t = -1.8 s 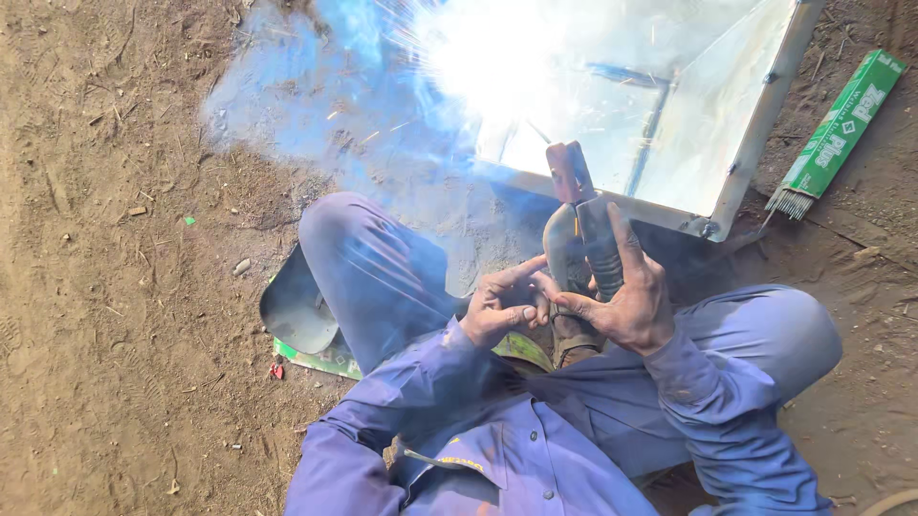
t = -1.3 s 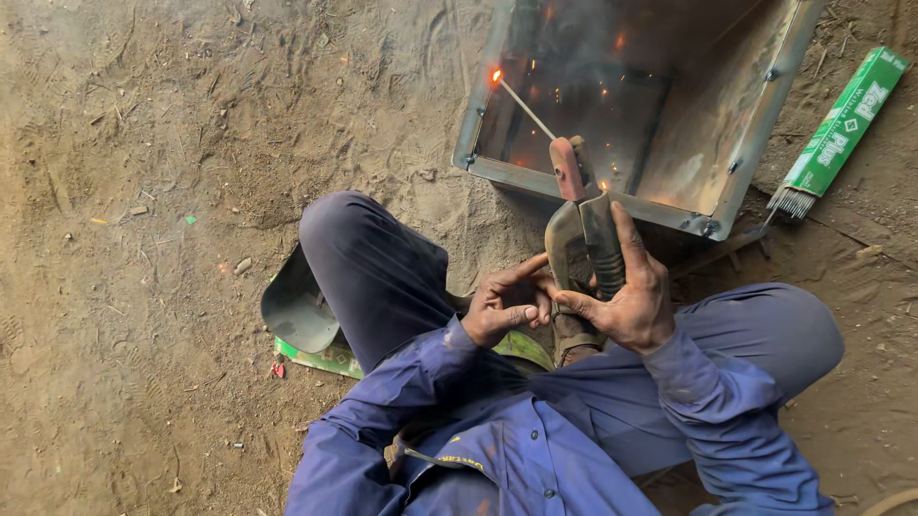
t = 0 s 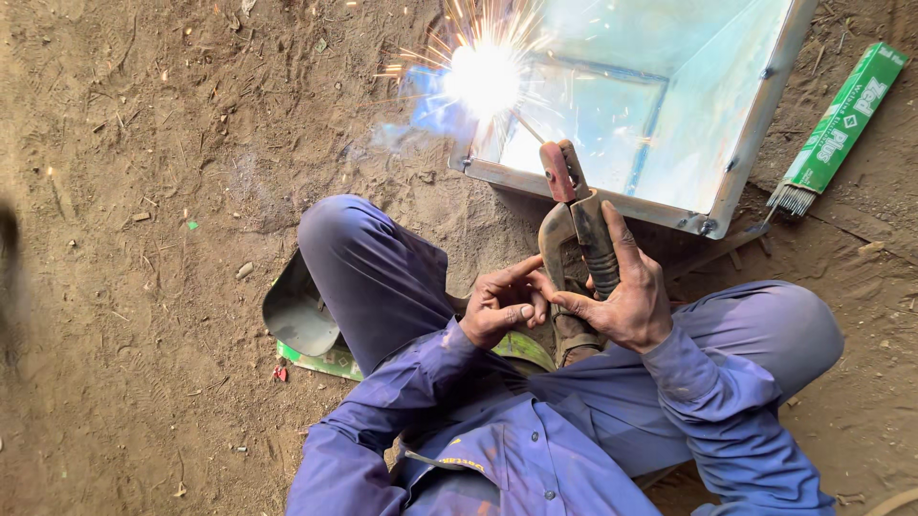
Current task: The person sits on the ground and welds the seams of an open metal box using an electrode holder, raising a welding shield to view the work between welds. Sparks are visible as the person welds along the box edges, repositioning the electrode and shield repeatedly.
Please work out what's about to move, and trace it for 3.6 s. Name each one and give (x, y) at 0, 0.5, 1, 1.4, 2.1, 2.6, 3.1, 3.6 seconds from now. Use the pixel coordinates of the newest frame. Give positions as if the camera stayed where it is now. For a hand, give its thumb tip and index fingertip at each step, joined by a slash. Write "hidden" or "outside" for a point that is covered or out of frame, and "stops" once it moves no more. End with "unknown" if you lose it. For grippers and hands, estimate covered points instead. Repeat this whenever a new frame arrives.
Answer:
electrode holder with welding rod: (582, 225) (581, 227) (589, 217) (577, 214) (605, 225) (612, 219) (589, 212) (601, 237)
open metal box: (628, 93) (628, 93) (628, 93) (628, 93) (659, 71) (653, 49) (647, 50) (638, 57)
left hand: (527, 312)/(539, 256) (527, 312)/(540, 257) (530, 274)/(534, 244) (536, 205)/(493, 159) (616, 183)/(607, 155) (595, 146)/(587, 129) (584, 137)/(533, 97) (560, 274)/(572, 255)
right hand: (553, 299)/(608, 199) (554, 302)/(612, 202) (567, 280)/(632, 206) (561, 276)/(618, 208) (596, 298)/(650, 228) (596, 289)/(643, 217) (585, 276)/(618, 216) (590, 294)/(598, 266)

